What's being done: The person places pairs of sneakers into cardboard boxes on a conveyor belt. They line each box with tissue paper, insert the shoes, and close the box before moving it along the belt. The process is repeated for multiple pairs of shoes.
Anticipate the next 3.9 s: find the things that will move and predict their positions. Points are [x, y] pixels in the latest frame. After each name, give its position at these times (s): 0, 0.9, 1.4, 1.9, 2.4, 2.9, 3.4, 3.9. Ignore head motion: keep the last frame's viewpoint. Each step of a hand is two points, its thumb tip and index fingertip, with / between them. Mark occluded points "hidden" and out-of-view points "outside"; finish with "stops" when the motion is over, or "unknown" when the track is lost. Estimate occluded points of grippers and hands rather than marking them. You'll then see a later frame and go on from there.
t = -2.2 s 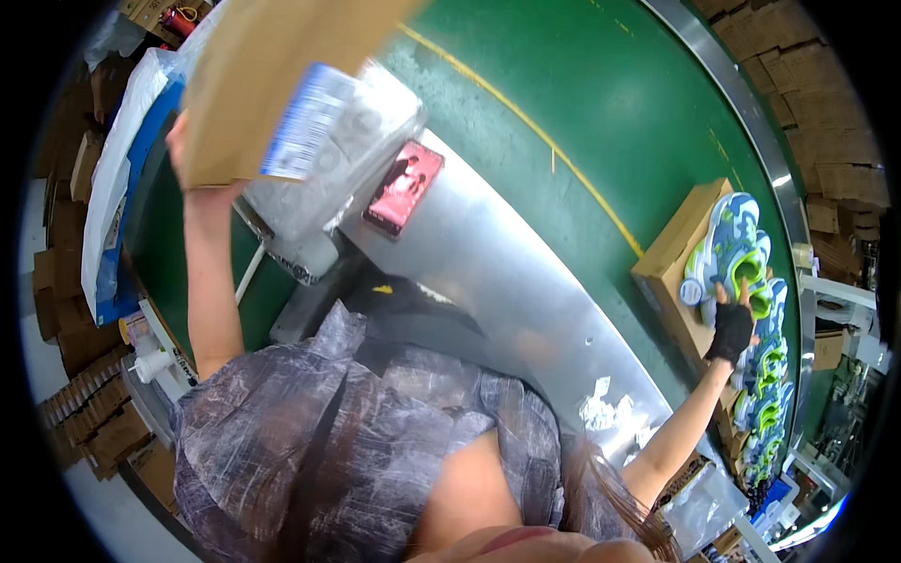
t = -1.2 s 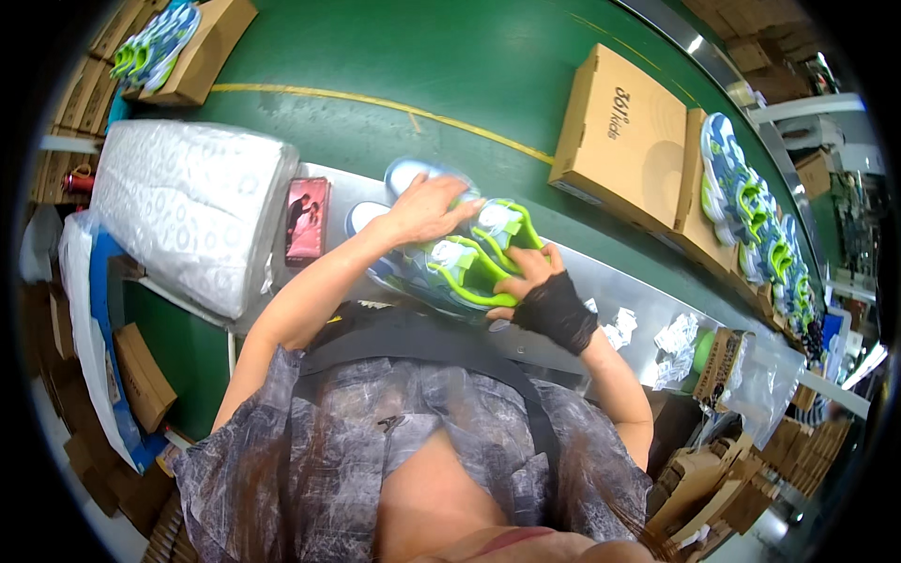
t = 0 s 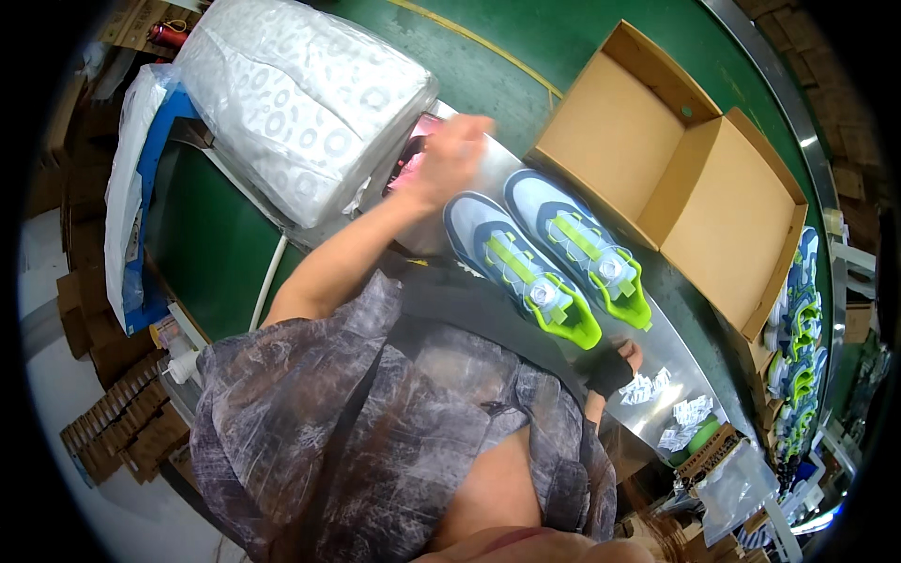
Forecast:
blue and lime sneaker: [521, 270] [521, 270] [521, 270] [521, 270] [521, 270] [521, 270] [566, 165] [551, 130]
white patterned tissue sheet: hidden [255, 87] [646, 55] [695, 156] [653, 111] [657, 140] [691, 142] [691, 113]
left hand: [488, 136]/[489, 125] [204, 47]/[221, 52] [701, 167]/[724, 110] [577, 62]/[601, 46] [555, 112]/[557, 115] [466, 14]/[438, 30] [491, 24]/[484, 18] [638, 64]/[628, 54]
right hand: [626, 341]/[635, 341] [661, 220]/[702, 195] [782, 204]/[801, 217] [805, 349]/[811, 370] [807, 310]/[833, 329] [676, 311]/[693, 302] [611, 286]/[635, 254] [558, 132]/[558, 127]

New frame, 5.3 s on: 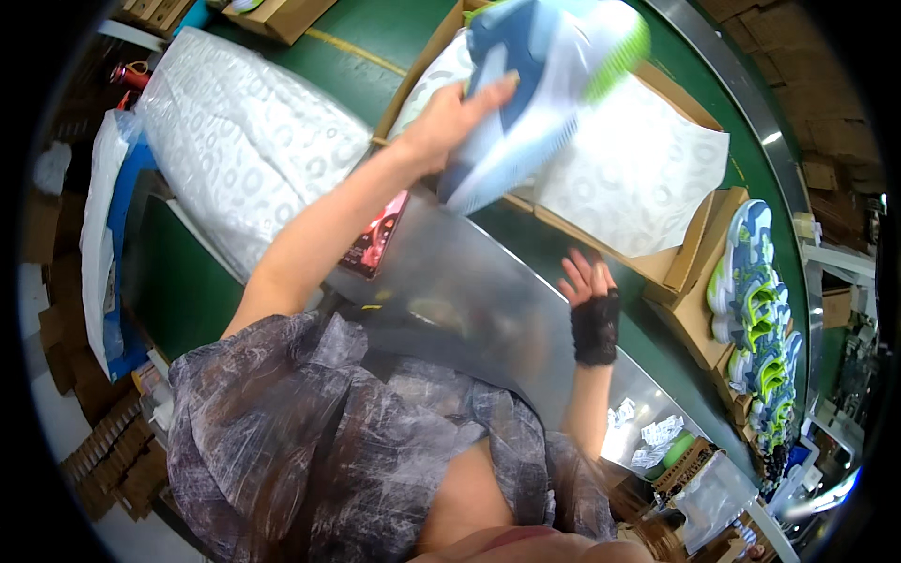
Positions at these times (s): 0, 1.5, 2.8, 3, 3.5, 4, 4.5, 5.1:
brown cardboard shoebox: [549, 155] [590, 166] [181, 394] [181, 394] [181, 394] hidden hidden hidden
brown cardboard shoebox: [697, 281] [697, 281] [697, 281] [697, 281] [701, 262] [601, 247] [621, 211] [621, 211]
blue and lime sneaker: [739, 267] [739, 267] [560, 273] [471, 334] [476, 341] stops
blue and lime sneaker: [763, 274] [763, 274] [625, 259] [529, 301] stops
small white sachet: hidden hidden hidden hidden hidden [597, 396] [638, 390] [553, 207]
left hand: [514, 87]/[513, 105] [512, 75]/[537, 102] [346, 212]/[340, 189] [540, 310]/[549, 270] [600, 332]/[616, 277] [523, 250]/[517, 234] [275, 190]/[260, 182] [166, 121]/[187, 97]
right hand: [598, 265]/[588, 253] [667, 240]/[678, 185] [597, 364]/[618, 350] [522, 381]/[528, 366] [651, 294]/[691, 279] [598, 386]/[612, 384] [633, 381]/[652, 370] [473, 275]/[490, 201]

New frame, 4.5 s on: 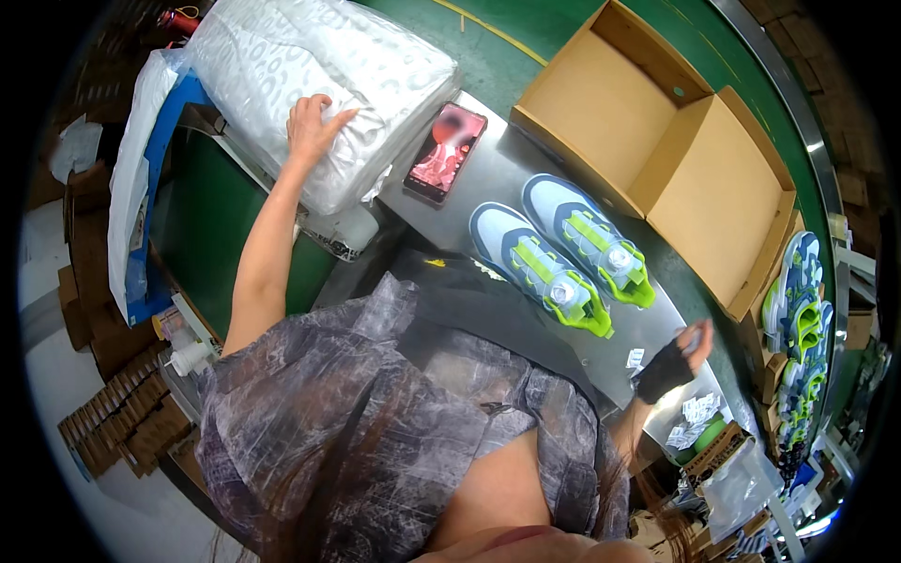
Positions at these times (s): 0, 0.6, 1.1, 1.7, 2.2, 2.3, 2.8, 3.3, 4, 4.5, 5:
brown cardboard shoebox: [662, 158] [662, 158] [662, 158] [662, 158] [662, 158] [662, 158] [662, 158] [662, 158] [662, 158] [662, 158] [646, 83]
blue and lime sneaker: [539, 270] [539, 270] [539, 270] [539, 270] [538, 271] [547, 258] [766, 259] [621, 76] hidden hidden hidden
blue and lime sneaker: [587, 239] [587, 239] [587, 239] [587, 239] [587, 239] [587, 239] [587, 239] [587, 239] [587, 239] [610, 187] [605, 73]
white patterned tissue sheet: [324, 91] [354, 37] [639, 101] [673, 165] [702, 184] [705, 171] [666, 103] [671, 94] [648, 97] [667, 87] [667, 87]
small white sachet: [693, 342] [634, 131] hidden hidden hidden hidden hidden hidden hidden hidden hidden
left hand: [346, 109]/[330, 101] outside [660, 182]/[683, 136] [510, 38]/[498, 43] [522, 53]/[515, 60] [523, 52]/[514, 56] [489, 37]/[478, 41] outside [574, 115]/[575, 81] [581, 198]/[599, 154] [620, 64]/[603, 78]
right hand: [691, 330]/[708, 321] [555, 191]/[577, 120] [802, 267]/[807, 278] [745, 372]/[746, 368] [563, 324]/[574, 311] [570, 315]/[579, 303] [774, 286]/[765, 268] [637, 95]/[635, 104] [720, 262]/[733, 260] [675, 245]/[669, 214] [670, 181]/[664, 183]

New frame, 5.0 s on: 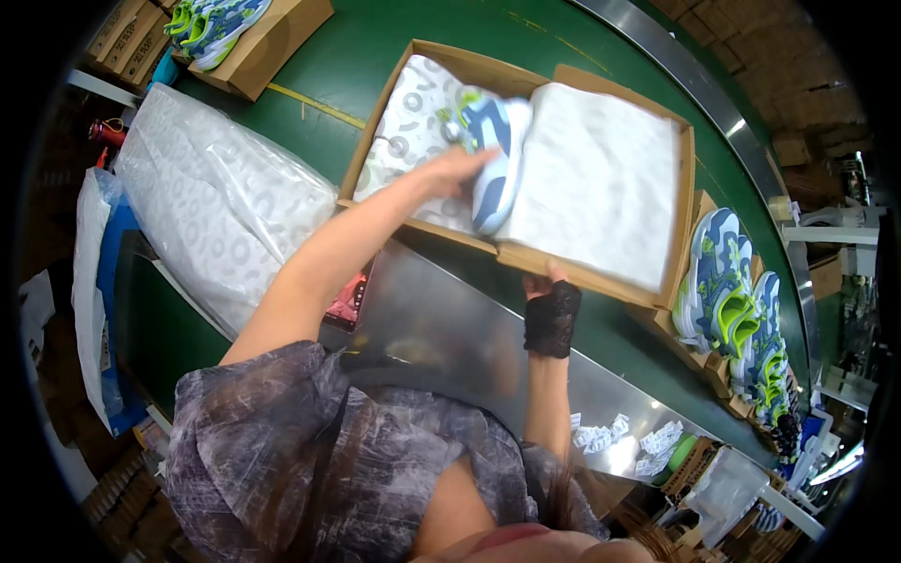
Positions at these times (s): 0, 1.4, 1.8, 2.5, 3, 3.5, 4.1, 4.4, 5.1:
brown cardboard shoebox: [521, 169] [448, 196] [144, 286] [178, 421] hidden hidden hidden hidden hidden
brown cardboard shoebox: [683, 303] [683, 303] [683, 303] [683, 303] [683, 303] [683, 303] [660, 255] [614, 258] [628, 252]
blue and lime sneaker: [711, 281] [711, 281] [711, 281] [711, 281] [690, 262] [614, 292] [455, 374] stops
blue and lime sneaker: [741, 289] [741, 289] [741, 289] [741, 289] [728, 285] [676, 275] [489, 334] stops
small white sachet: hidden hidden hidden [571, 414] [437, 346] [383, 321] [498, 301] [516, 287] [472, 276]
left hand: [498, 148]/[488, 162] [305, 134]/[355, 128] [128, 348]/[141, 305] [419, 339]/[425, 323] [433, 312]/[443, 313] [398, 295]/[405, 289] [507, 290]/[511, 284] [526, 285]/[532, 269] [527, 264]/[534, 230]
right hand: [559, 264]/[555, 265] [608, 294]/[639, 275] [553, 374]/[561, 363] [565, 407]/[576, 405] [672, 297]/[712, 279] [624, 362]/[645, 356] [628, 298]/[656, 266] [618, 318]/[657, 292] [709, 351]/[704, 344]

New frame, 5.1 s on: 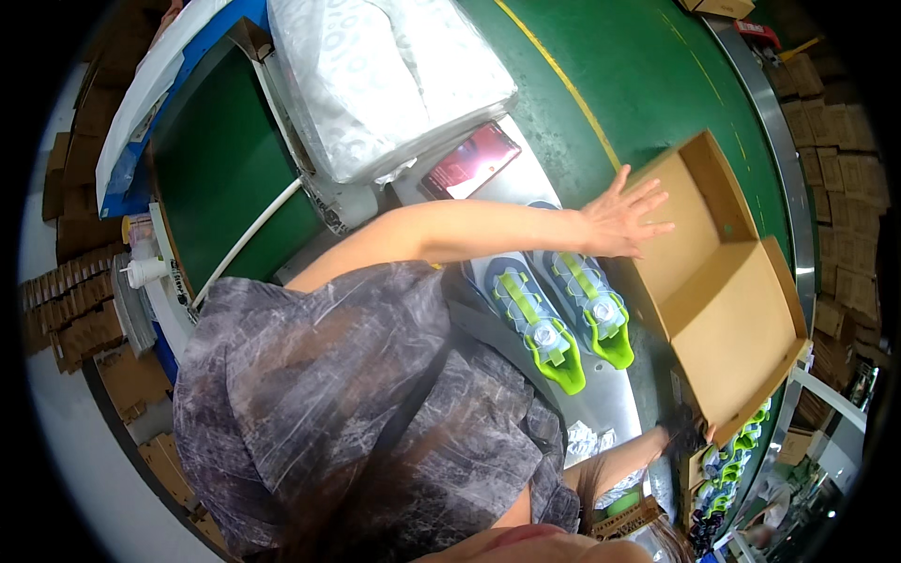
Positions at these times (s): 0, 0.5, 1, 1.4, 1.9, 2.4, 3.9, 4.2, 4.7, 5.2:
brown cardboard shoebox: [707, 289] [674, 212] [679, 242] [683, 258] stops
blue and lime sneaker: [528, 317] [528, 317] [528, 317] [528, 317] [528, 317] [520, 313] [590, 136] [585, 131] hidden hidden
blue and lime sneaker: [588, 298] [588, 298] [588, 298] [588, 298] [588, 298] [588, 298] [588, 298] [588, 298] [588, 298] [616, 281]
white patterned tissue sheet: hidden [380, 64] [373, 52] [740, 194] [724, 278] [715, 269] [733, 205] [730, 167] [682, 144] [682, 153]
small white sachet: [630, 221] [615, 192] [615, 192] hidden hidden hidden hidden hidden hidden hidden
left hand: [640, 247]/[662, 222] [388, 103]/[379, 80] [337, 4]/outside [785, 182]/[776, 155] [609, 157]/[624, 122] [616, 115]/[607, 115] [665, 102]/[663, 95] [647, 106]/[646, 85] [599, 148]/[618, 113] [564, 275]/[605, 235]
right hand: [713, 414]/[707, 409] [656, 268]/[667, 255] [615, 265]/[616, 244] [648, 239]/[675, 228] [718, 430]/[713, 428] [587, 383]/[603, 379] [600, 144]/[599, 142] [590, 115]/[589, 118] [698, 243]/[720, 234] [660, 338]/[638, 327]

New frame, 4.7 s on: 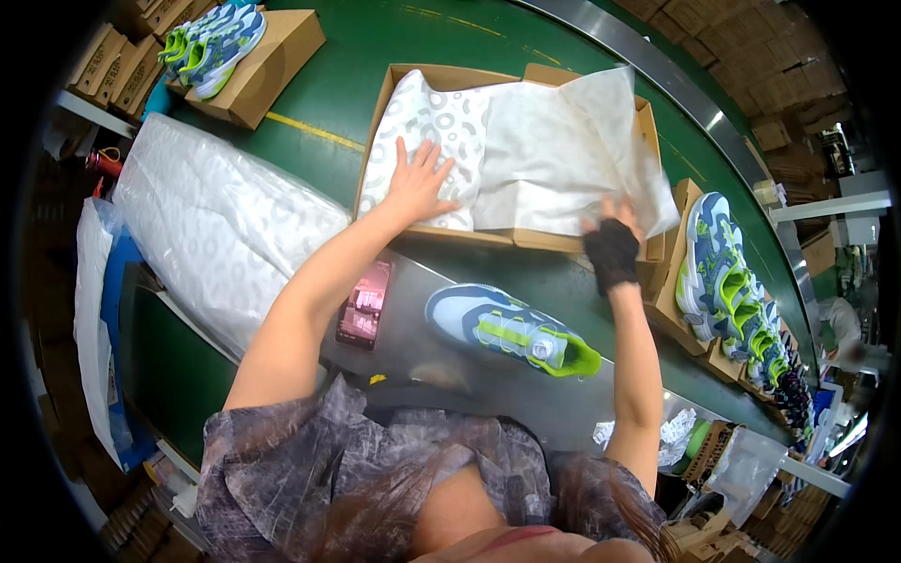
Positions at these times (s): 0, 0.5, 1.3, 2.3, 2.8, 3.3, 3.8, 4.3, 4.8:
brown cardboard shoebox: [510, 162] [510, 162] [545, 183] [571, 212] [393, 201] [176, 384] [193, 465] [193, 465] hidden
brown cardboard shoebox: [676, 274] [676, 274] [676, 274] [676, 274] [676, 274] [676, 274] [676, 274] [649, 247] [558, 236]
blue and lime sneaker: [511, 331] [530, 316] [497, 177] hidden hidden hidden hidden hidden hidden
blue and lime sneaker: [708, 267] [708, 267] [708, 267] [708, 267] [696, 254] [684, 266] [486, 359] [481, 376] [481, 376]
blue and lime sneaker: [739, 281] [739, 281] [739, 281] [739, 281] [732, 264] [730, 290] [529, 307] [528, 334] [528, 334]
left hand: [455, 204]/[451, 160] [486, 340]/[498, 286] [506, 167]/[491, 188] [488, 156]/[504, 176] [225, 191]/[287, 172] [158, 416]/[170, 387] [450, 299]/[445, 267] [546, 337]/[529, 310] [514, 288]/[494, 275]
right hand: [591, 220]/[606, 197] [606, 329]/[583, 330] [567, 280]/[584, 272] [639, 268]/[649, 220] [699, 286]/[718, 268] [693, 284]/[710, 280] [549, 409]/[559, 392] [622, 289]/[640, 261] [650, 366]/[653, 359]

